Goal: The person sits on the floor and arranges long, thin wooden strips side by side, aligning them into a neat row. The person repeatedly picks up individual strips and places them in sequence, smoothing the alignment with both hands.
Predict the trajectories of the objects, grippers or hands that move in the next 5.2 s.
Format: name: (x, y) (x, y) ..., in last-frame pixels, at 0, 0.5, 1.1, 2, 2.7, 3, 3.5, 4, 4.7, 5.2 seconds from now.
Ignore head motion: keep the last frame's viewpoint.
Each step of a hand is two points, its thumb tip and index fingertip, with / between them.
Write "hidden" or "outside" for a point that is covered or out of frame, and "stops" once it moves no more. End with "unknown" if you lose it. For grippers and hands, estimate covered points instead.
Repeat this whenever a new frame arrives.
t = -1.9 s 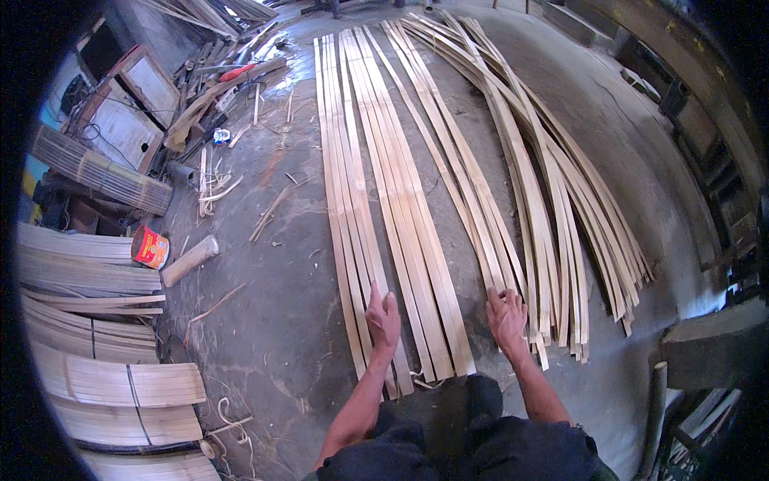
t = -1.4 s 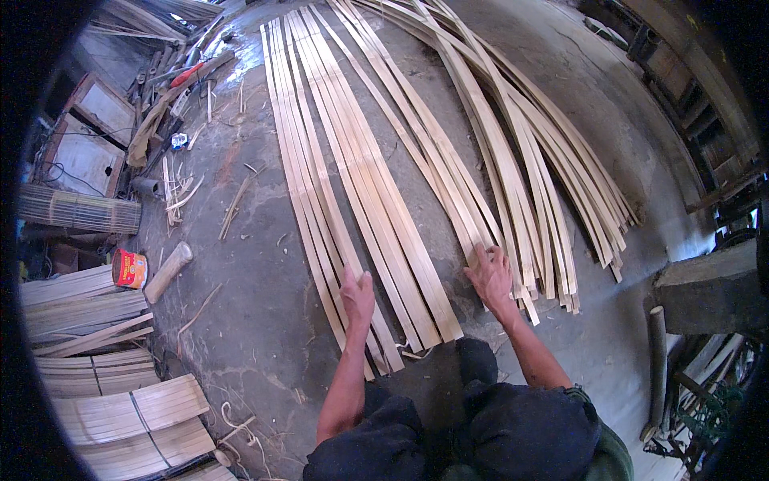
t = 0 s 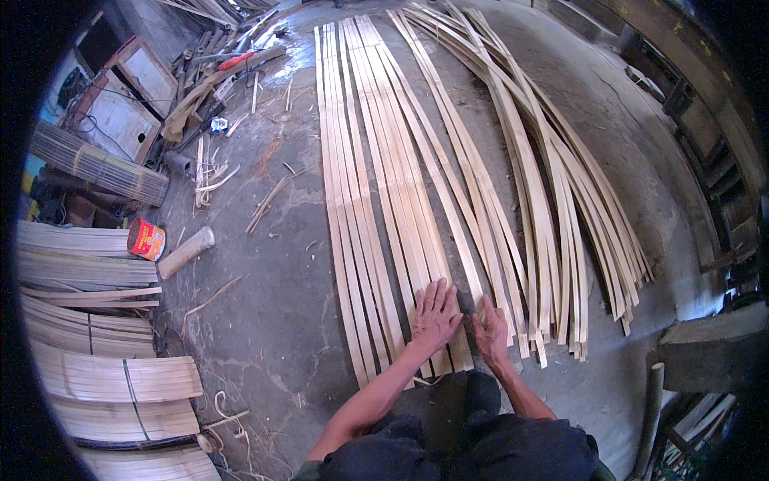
long thin wooden strip: (363, 184) (363, 184) (363, 184) (363, 184) (363, 184) (363, 184) (366, 191) (370, 192) (381, 198) (381, 193)
long thin wooden strip: (443, 196) (436, 196) (436, 185) (380, 190) (372, 194) (382, 195) (388, 193) (388, 194) (409, 197) (421, 195)
right hand: (473, 318)/(485, 297) (466, 319)/(474, 299) (474, 315)/(485, 296) (414, 324)/(422, 303) (404, 331)/(413, 308) (411, 327)/(420, 300) (420, 325)/(428, 303) (415, 324)/(422, 303) (434, 323)/(442, 298) (456, 316)/(464, 295)

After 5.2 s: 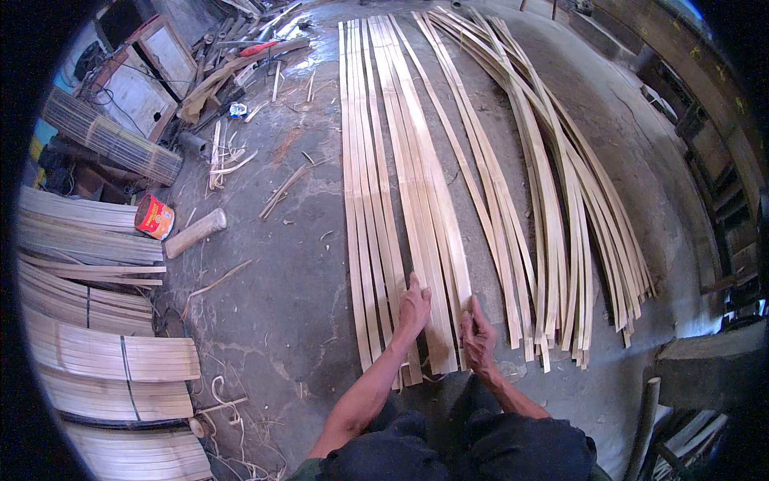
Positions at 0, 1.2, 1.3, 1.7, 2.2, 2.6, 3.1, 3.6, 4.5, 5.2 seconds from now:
long thin wooden strip: (402, 190) (397, 191) (397, 191) (397, 191) (392, 187) (342, 179) (313, 193) (310, 204) stops
long thin wooden strip: hidden (474, 204) (477, 203) (475, 200) (471, 195) (473, 191) (389, 196) (373, 193) (340, 198) (360, 195)
left hand: (428, 288)/(410, 272) (418, 289)/(401, 266) (417, 290)/(400, 267) (418, 288)/(400, 267) (411, 280)/(398, 277) (358, 265)/(352, 262) (326, 293)/(316, 287) (386, 278)/(390, 286) (354, 281)/(351, 283) (370, 289)/(372, 296)
right hand: (467, 316)/(476, 297) (493, 317)/(499, 303) (495, 317)/(504, 303) (494, 319)/(505, 303) (493, 316)/(504, 301) (489, 317)/(500, 294) (410, 336)/(418, 314) (414, 345)/(413, 325) (413, 356)/(408, 347) (387, 361)/(390, 339)

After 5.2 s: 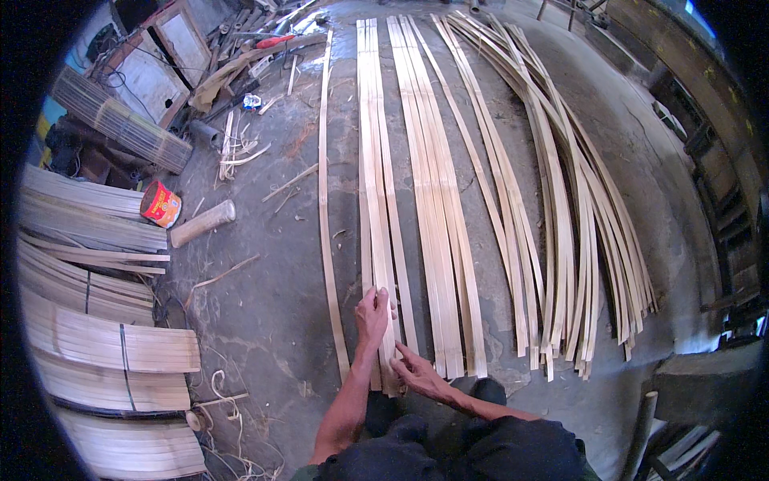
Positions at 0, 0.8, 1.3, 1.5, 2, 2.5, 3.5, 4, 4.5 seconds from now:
long thin wooden strip: (373, 195) (351, 194) (351, 205) (353, 208) (346, 201) (352, 200) (351, 194) (369, 240) (369, 240)
long thin wooden strip: (392, 195) (392, 195) (392, 195) (392, 195) (392, 195) (392, 195) (392, 195) (405, 196) (409, 198)
left hand: (378, 290)/(379, 298) (356, 284)/(345, 285) (371, 294)/(359, 275) (371, 292)/(362, 274) (357, 292)/(341, 276) (361, 292)/(347, 278) (364, 279)/(356, 279) (415, 285)/(406, 283) (421, 285)/(410, 277)
right hand: (393, 363)/(395, 342) (378, 368)/(386, 336) (378, 365)/(382, 333) (379, 364)/(384, 332) (371, 368)/(383, 336) (371, 366)/(383, 335) (387, 360)/(389, 329) (413, 356)/(420, 328) (421, 352)/(428, 321)

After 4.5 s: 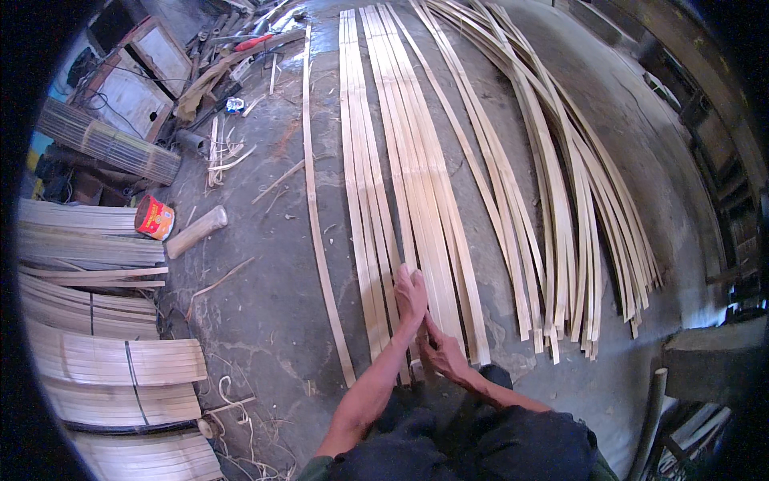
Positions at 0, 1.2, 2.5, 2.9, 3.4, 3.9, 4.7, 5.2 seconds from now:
curled wood shaving: hidden (430, 366) (430, 366) (425, 366) (425, 377) (440, 389) (439, 402) (439, 402)
left hand: (417, 273)/(406, 266) (419, 271)/(400, 255) (417, 274)/(399, 254) (419, 286)/(414, 265) (419, 288)/(412, 266) (432, 297)/(413, 264) (457, 295)/(454, 270) (468, 299)/(463, 271)
right hand: (423, 341)/(428, 310) (421, 335)/(427, 301) (442, 330)/(439, 311) (426, 377)/(422, 368) (428, 387)/(422, 368) (427, 426)/(425, 424) (472, 329)/(476, 308) (513, 304)/(528, 282)

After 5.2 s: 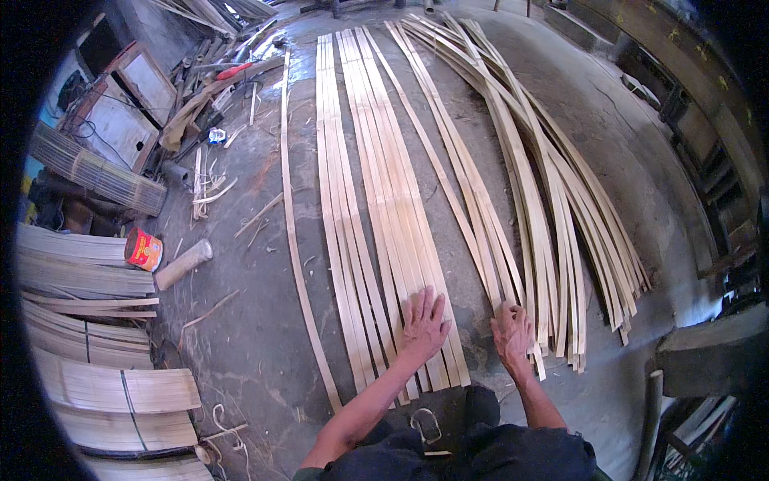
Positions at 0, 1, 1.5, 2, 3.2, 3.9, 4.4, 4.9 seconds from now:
long thin wooden strip: (473, 210) (457, 214) (442, 212) (434, 209) (368, 212) (368, 217) (323, 214) (320, 220)
left hand: (448, 322)/(441, 296) (449, 324)/(443, 297) (449, 324)/(442, 297) (449, 323)/(443, 297) (391, 310)/(377, 295) (391, 307)/(375, 297) (341, 304)/(327, 297) (339, 317)/(325, 306)
right hand: (494, 324)/(509, 302) (481, 324)/(485, 314) (467, 330)/(474, 315) (465, 332)/(471, 317) (397, 360)/(401, 338) (394, 364)/(399, 337) (397, 379)/(392, 362) (401, 381)/(393, 371)

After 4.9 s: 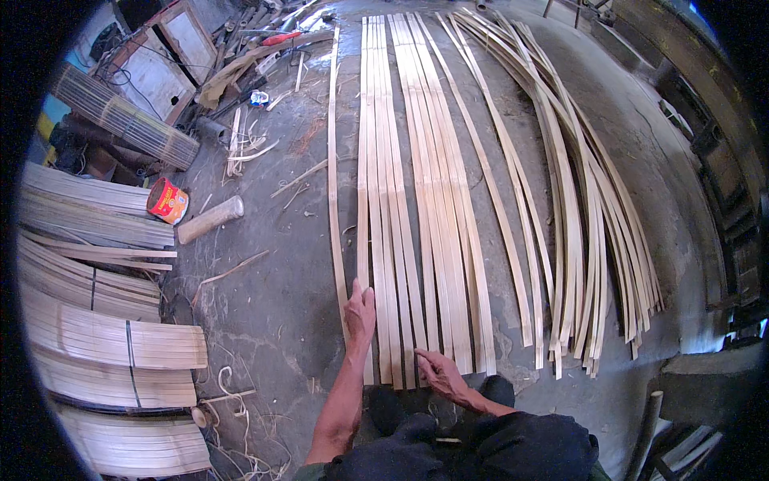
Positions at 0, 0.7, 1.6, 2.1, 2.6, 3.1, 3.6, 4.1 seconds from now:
long thin wooden strip: (494, 192) (494, 192) (494, 192) (494, 192) (494, 192) (494, 192) (496, 203) (478, 206)
left hand: (368, 290)/(354, 278) (370, 294)/(353, 281) (432, 309)/(420, 282) (458, 314)/(449, 287) (467, 319)/(469, 294) (476, 321)/(480, 295) stops
right hand: (421, 362)/(414, 352) (422, 362)/(417, 353) (501, 311)/(506, 297) (514, 312)/(528, 295) (483, 332)/(488, 312) (481, 332)/(487, 311) (513, 311)/(524, 296) (492, 334)/(501, 320)

